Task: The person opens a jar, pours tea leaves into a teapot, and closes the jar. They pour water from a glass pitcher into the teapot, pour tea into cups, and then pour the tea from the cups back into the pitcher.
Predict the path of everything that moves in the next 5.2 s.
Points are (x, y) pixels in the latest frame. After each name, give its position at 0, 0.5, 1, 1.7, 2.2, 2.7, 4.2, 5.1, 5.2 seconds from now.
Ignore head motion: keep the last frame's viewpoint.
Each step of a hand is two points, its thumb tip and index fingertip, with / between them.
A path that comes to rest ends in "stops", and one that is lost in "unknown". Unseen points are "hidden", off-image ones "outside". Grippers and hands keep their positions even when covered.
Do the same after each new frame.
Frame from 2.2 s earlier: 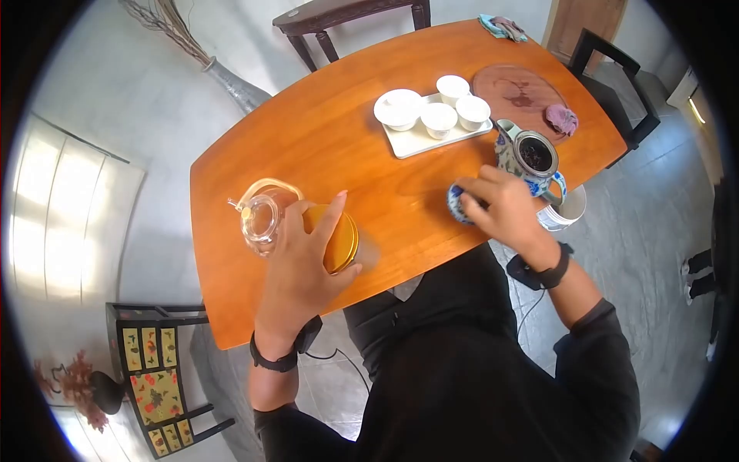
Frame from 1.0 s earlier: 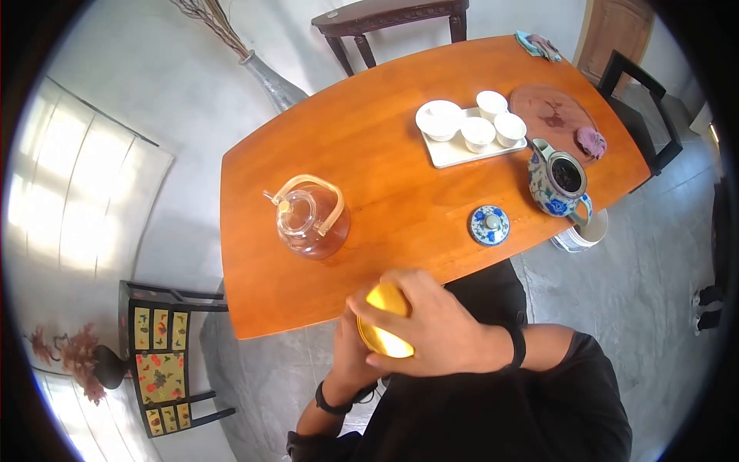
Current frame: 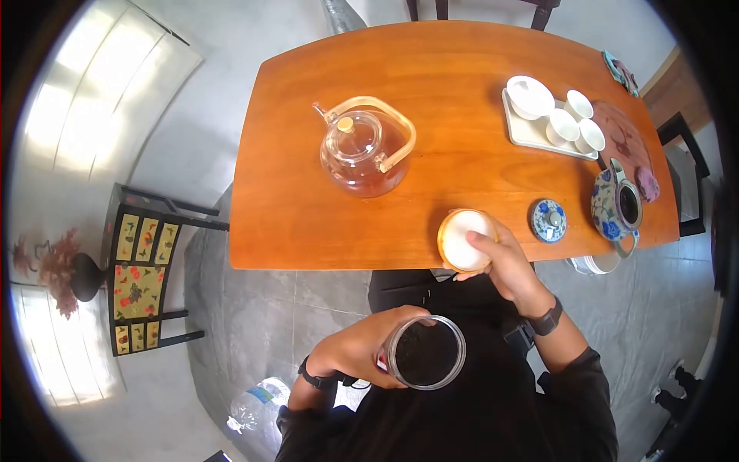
clear tea jar: (418, 352) (413, 344) (483, 316) (637, 232) (644, 209) (641, 203) (359, 316) (368, 323) (382, 321)
gold jar lid: (466, 240) (402, 241) (428, 244) (428, 244) (428, 244) (428, 244) (428, 244) (406, 274) (423, 280)
small metal spoon: hidden hidden (514, 308) (621, 238) (619, 213) (616, 192) (602, 162) stops
left hand: (408, 386)/(433, 319) (406, 380)/(427, 312) (483, 354)/(495, 280) (625, 258)/(651, 204) (629, 237)/(641, 187) (625, 226)/(642, 178) (420, 384)/(322, 245) (382, 364)/(349, 289) (396, 362)/(366, 283)
right hand: (475, 223)/(454, 215) (410, 236)/(417, 215) (557, 311)/(557, 307) (630, 262)/(622, 227) (636, 228)/(628, 221) (633, 217)/(632, 204) (533, 269)/(533, 245) (397, 314)/(396, 218) (422, 325)/(424, 220)

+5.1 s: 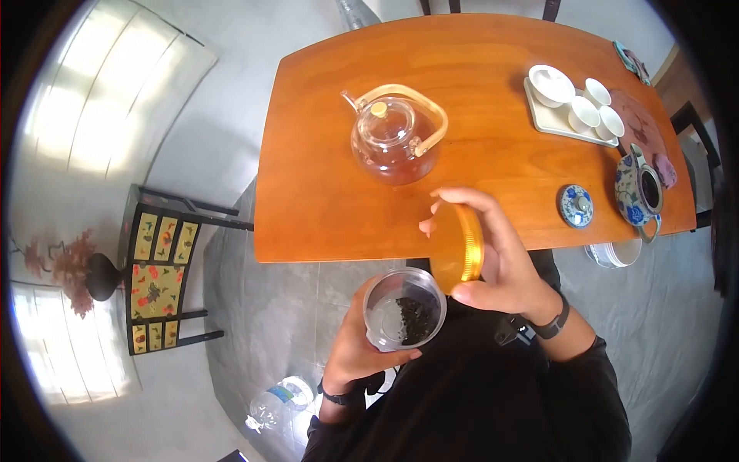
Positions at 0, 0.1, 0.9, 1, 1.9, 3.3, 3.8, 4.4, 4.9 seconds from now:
clear tea jar: (404, 312) (418, 308) (452, 306) (453, 306) (482, 90) (430, 68) stops
gold jar lid: (456, 248) (477, 252) (507, 280) (510, 277) (483, 30) (426, 38) stops
glass pitcher with bamboo handle: (395, 137) (395, 137) (395, 137) (395, 137) (395, 137) (395, 133) (380, 129) (435, 141) (613, 174)
left hand: (420, 353)/(386, 276) (435, 350)/(404, 269) (486, 338)/(483, 252) (492, 334)/(488, 246) (489, 262)/(416, 175) (411, 166)/(393, 104) (419, 178)/(401, 117) (469, 200)/(461, 120) (605, 232)/(641, 166)
right hand: (444, 294)/(440, 195) (473, 303)/(470, 195) (507, 334)/(495, 274) (507, 330)/(498, 268) (473, 50)/(482, 4) (426, 112)/(432, 110) (386, 97)/(391, 124) (478, 82)/(469, 116) (679, 155)/(669, 183)

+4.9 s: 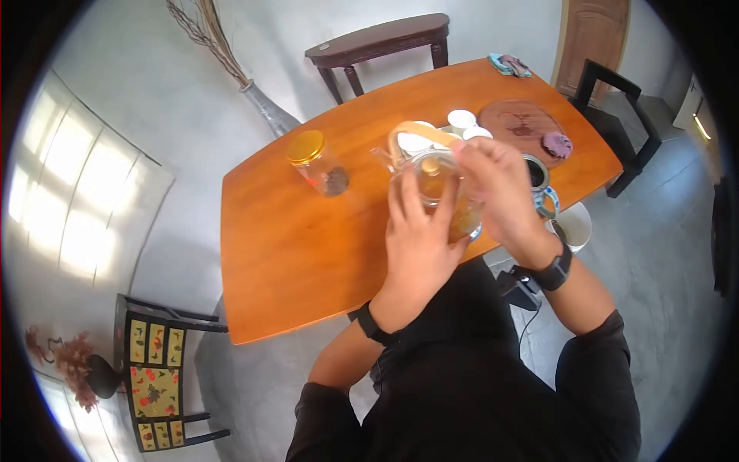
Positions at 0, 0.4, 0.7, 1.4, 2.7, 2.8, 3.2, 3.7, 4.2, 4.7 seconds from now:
glass pitcher with bamboo handle: (439, 191) (551, 188) (571, 188) (591, 186) (582, 178) (581, 177) (582, 176) (580, 174) (582, 178) (580, 171)
left hand: (463, 235)/(453, 171) (558, 235)/(575, 177) (574, 237)/(593, 185) (607, 241)/(613, 179) (600, 231)/(590, 160) (602, 231)/(589, 159) (604, 230)/(590, 158) (607, 224)/(586, 152) (606, 225)/(588, 155) (600, 214)/(585, 148)
right hand: (459, 143)/(461, 170) (599, 153)/(596, 173) (620, 162)/(617, 184) (636, 150)/(636, 174) (587, 125)/(600, 147) (586, 125)/(600, 147) (583, 125)/(598, 145) (575, 117)/(591, 138) (588, 114)/(603, 133) (596, 101)/(608, 123)

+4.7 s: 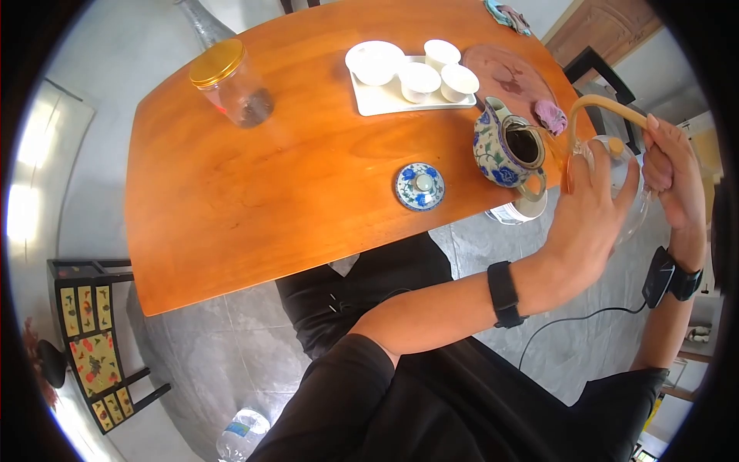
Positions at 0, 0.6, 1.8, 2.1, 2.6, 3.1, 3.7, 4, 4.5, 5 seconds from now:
glass pitcher with bamboo handle: (608, 180) (613, 190) (227, 187) (189, 196) (185, 198) (195, 187) (203, 184) stops
blue floral teapot lid: (419, 186) (419, 186) (419, 186) (419, 186) (419, 186) (419, 186) (419, 186) (415, 186) (416, 182) (525, 137)
left hand: (605, 232)/(623, 155) (603, 236)/(627, 169) (260, 235)/(229, 171) (213, 236)/(190, 179) (212, 228)/(193, 179) (214, 245)/(194, 181) (239, 240)/(178, 189) (242, 221)/(173, 187) (234, 220)/(170, 188) (286, 274)/(220, 240)
right hand: (652, 111)/(655, 143) (661, 132)/(659, 158) (199, 122)/(212, 154) (155, 166)/(160, 189) (163, 169)/(177, 192) (207, 148)/(214, 178) (383, 184)/(388, 166) (407, 188)/(414, 165) (424, 178)/(430, 164) (532, 129)/(534, 116)

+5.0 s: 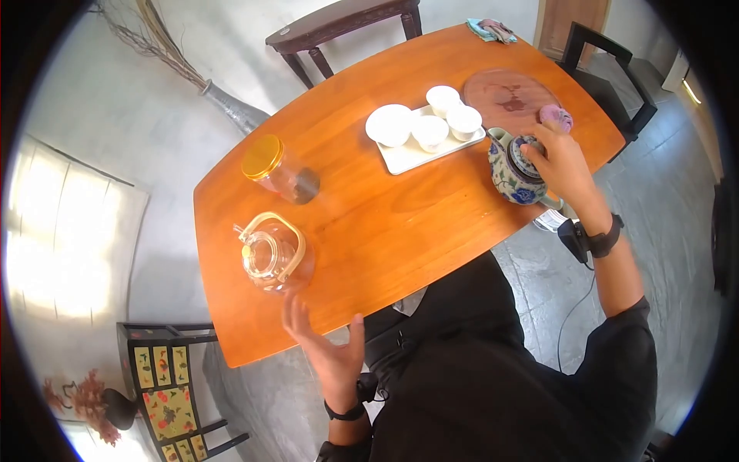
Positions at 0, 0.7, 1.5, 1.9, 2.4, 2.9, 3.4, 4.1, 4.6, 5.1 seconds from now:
blue floral teapot: (517, 170) (517, 170) (517, 170) (517, 170) (517, 170) (517, 170) (517, 170) (523, 170) (496, 140) (441, 116)
blue floral teapot lid: (529, 155) (530, 160) (530, 160) (530, 160) (530, 160) (530, 160) (530, 160) (532, 162) (507, 131) (442, 99)
white gaiwan lid: (390, 122) (390, 122) (356, 130) (349, 253) (354, 253) (346, 242) stops
left hand: (354, 315)/(299, 295) (382, 298)/(364, 281) (365, 295)/(351, 286) (369, 291)/(325, 271) (367, 266)/(330, 240) (363, 251)/(333, 228) (502, 237)/(505, 190) (535, 199)/(548, 162) (518, 178)/(519, 130) (452, 149)/(449, 94)
right hand: (530, 147)/(529, 134) (500, 114)/(500, 100) (356, 117)/(361, 115) (351, 243)/(341, 246) (371, 242)/(359, 243) (371, 228)/(364, 231) (580, 199)/(577, 192) (556, 183)/(551, 209) (547, 150)/(557, 184) (483, 100)/(506, 136)

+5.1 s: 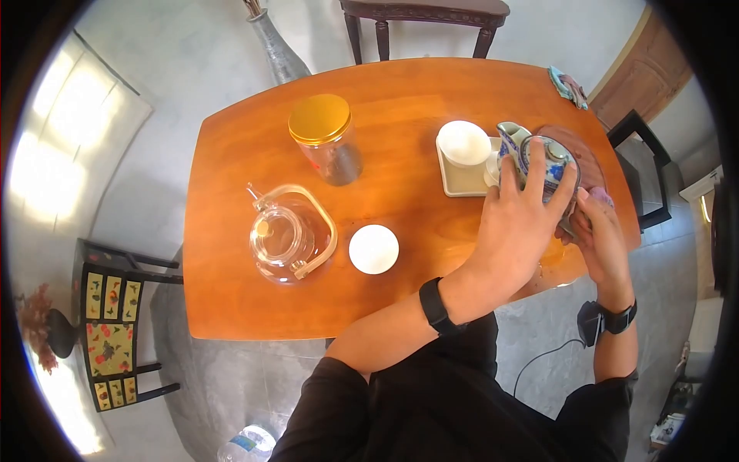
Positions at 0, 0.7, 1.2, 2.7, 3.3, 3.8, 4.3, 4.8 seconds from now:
blue floral teapot: (538, 171) (532, 166) (533, 168) (532, 173) (530, 166) (573, 208) (580, 246) (571, 236)
blue floral teapot lid: (551, 158) (534, 147) (533, 148) (529, 149) (536, 146) (593, 204) (594, 245) (586, 235)
left hand: (538, 210)/(569, 163) (534, 210)/(550, 147) (537, 213)/(547, 148) (535, 212)/(534, 146) (531, 208)/(538, 147) (569, 261)/(602, 222) (573, 289)/(603, 262) (566, 278)/(593, 251)
right hand: (588, 183)/(591, 224) (577, 163)/(585, 206) (574, 161)/(578, 201) (571, 158)/(586, 201) (578, 164)/(576, 204) (618, 244)/(608, 271) (607, 275)/(596, 297) (598, 262)/(585, 279)

